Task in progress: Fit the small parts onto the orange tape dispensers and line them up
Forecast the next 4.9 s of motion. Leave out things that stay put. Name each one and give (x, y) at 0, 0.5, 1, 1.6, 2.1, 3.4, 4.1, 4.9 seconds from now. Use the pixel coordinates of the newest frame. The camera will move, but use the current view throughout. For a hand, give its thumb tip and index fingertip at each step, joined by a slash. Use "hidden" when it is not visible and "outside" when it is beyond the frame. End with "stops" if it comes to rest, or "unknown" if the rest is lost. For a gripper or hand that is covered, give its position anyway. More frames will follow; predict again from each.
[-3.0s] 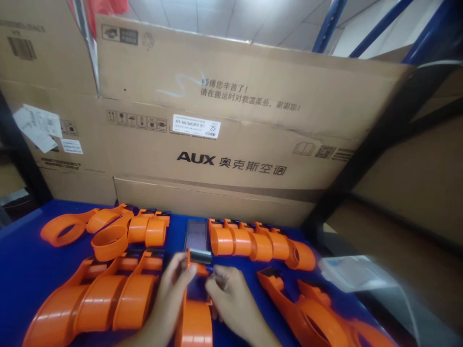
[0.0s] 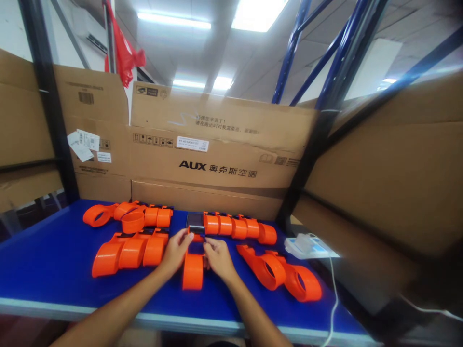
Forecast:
orange tape dispenser: (192, 264) (181, 257) (187, 263) (192, 272) (188, 279) (190, 276) (188, 277) (181, 273)
left hand: (193, 233)/(196, 233) (180, 228)/(185, 238) (184, 229)/(185, 235) (196, 237)/(196, 235) (194, 237)/(195, 241) (197, 239)/(196, 237) (195, 237)/(196, 238) (190, 233)/(191, 236)
right hand: (205, 244)/(200, 249) (202, 248)/(199, 245) (202, 257)/(200, 258) (204, 244)/(204, 230) (203, 247)/(200, 233) (203, 252)/(198, 233) (202, 246)/(200, 236) (212, 246)/(211, 243)

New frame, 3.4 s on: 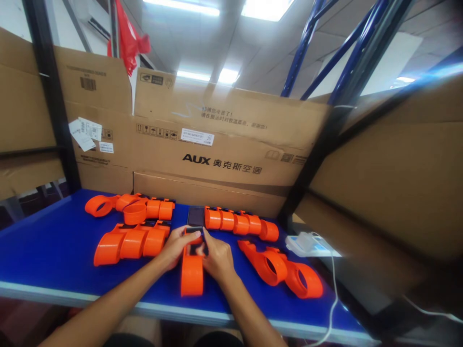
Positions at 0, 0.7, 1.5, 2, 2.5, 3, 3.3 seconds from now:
orange tape dispenser: (192, 269) (189, 270) (183, 265) (185, 270) (184, 260) (184, 262) (186, 266)
black blade cover: (195, 230) (200, 232) (201, 232) (203, 232) (209, 227) (206, 239) hidden
left hand: (200, 233)/(199, 231) (198, 231)/(198, 232) (193, 226)/(193, 230) (196, 230)/(197, 231) (190, 221)/(191, 228) (191, 224)/(192, 228) (194, 226)/(195, 226)
right hand: (205, 246)/(200, 227) (204, 240)/(202, 230) (213, 240)/(213, 237) (203, 240)/(200, 225) (212, 231)/(213, 225) (205, 241)/(200, 235) (207, 232)/(204, 230)

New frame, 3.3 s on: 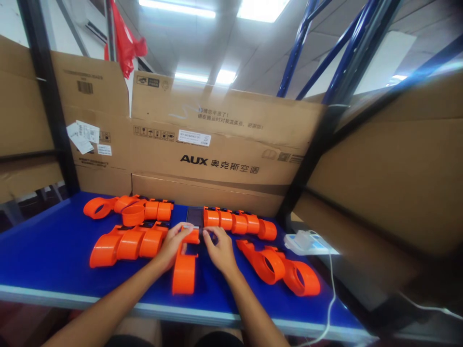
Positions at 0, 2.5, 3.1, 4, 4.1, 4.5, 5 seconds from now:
orange tape dispenser: (184, 266) (188, 248) (202, 234) (182, 208) (182, 210) stops
thin metal blade: (192, 227) (202, 227) (197, 233) (188, 242) stops
left hand: (192, 227)/(193, 227) (186, 222)/(186, 221) (201, 247)/(197, 217) (188, 217)/(183, 204) (186, 220)/(182, 205) (167, 217)/(172, 202) (166, 215)/(176, 197)
right hand: (205, 233)/(203, 231) (206, 233)/(203, 225) (196, 249)/(205, 222) (212, 238)/(211, 221) (213, 237)/(210, 221) (218, 235)/(211, 224) (215, 235)/(207, 225)

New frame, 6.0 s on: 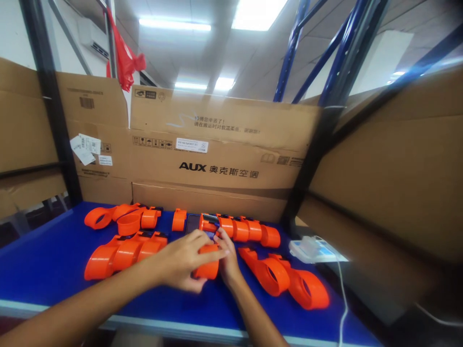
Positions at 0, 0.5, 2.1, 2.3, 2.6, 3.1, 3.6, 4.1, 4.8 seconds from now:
orange tape dispenser: (207, 254) (201, 255) (192, 262) (197, 265) (180, 255) (183, 257) (184, 257) (186, 261) (199, 276)
black blade cover: (211, 219) (206, 222) (200, 225) (203, 228) (191, 219) (192, 220) (193, 221) (196, 223) (203, 234)
left hand: (204, 279)/(227, 252) (200, 224)/(202, 224) (193, 228)/(195, 234) (197, 230)/(197, 236) (183, 220)/(188, 232) (184, 223)/(186, 234) (184, 223)/(186, 235) (190, 226)/(188, 237) (202, 237)/(202, 237)
right hand: (216, 234)/(214, 226) (211, 234)/(207, 227) (206, 241)/(204, 241) (209, 241)/(208, 241) (216, 244)/(214, 243) (210, 257)/(207, 257) (195, 269)/(198, 268) (200, 264)/(200, 267) (210, 245)/(210, 231)

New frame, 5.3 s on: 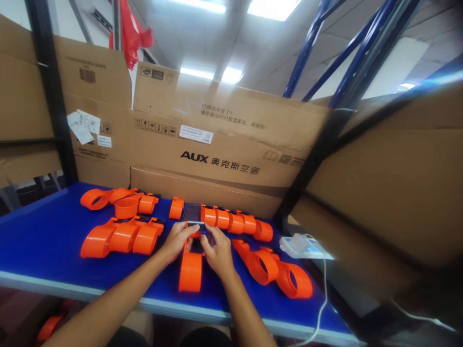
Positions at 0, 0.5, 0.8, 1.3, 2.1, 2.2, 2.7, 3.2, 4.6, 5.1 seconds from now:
orange tape dispenser: (191, 265) (189, 259) (194, 257) (189, 260) (189, 265) (189, 265) (188, 265) (188, 265) (183, 259) (176, 242)
black blade cover: (196, 225) (194, 221) (195, 223) (195, 224) (200, 226) (200, 226) (199, 225) (200, 225) (202, 229) (206, 233)
left hand: (198, 225)/(199, 231) (196, 221)/(197, 223) (199, 221)/(199, 223) (203, 225)/(201, 227) (200, 225)/(201, 227) (199, 225)/(200, 227) (199, 225)/(201, 227) (197, 223)/(198, 226) (197, 220)/(199, 223) (179, 206)/(185, 214)

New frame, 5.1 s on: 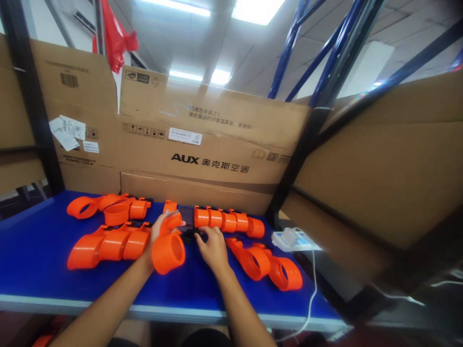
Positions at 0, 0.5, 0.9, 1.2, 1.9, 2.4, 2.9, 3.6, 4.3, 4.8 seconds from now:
orange tape dispenser: (169, 246) (177, 256) (184, 260) (185, 260) (185, 259) (177, 252) (170, 247) (159, 239) (182, 256) (180, 242)
thin metal blade: (172, 215) (184, 220) (196, 223) (196, 222) (198, 220) (203, 222) (190, 229) hidden hidden hidden
left hand: (170, 209)/(177, 216) (185, 218)/(187, 221) (194, 228)/(196, 225) (195, 230)/(196, 223) (193, 227)/(194, 219) (184, 220)/(187, 215) unknown
right hand: (197, 234)/(198, 231) (199, 228)/(196, 225) (203, 225)/(202, 226) (204, 225)/(202, 224) (206, 224)/(204, 222) (210, 222)/(209, 222) (197, 230)/(196, 231) (183, 246)/(184, 245) (199, 224)/(196, 229) (205, 220)/(199, 221)

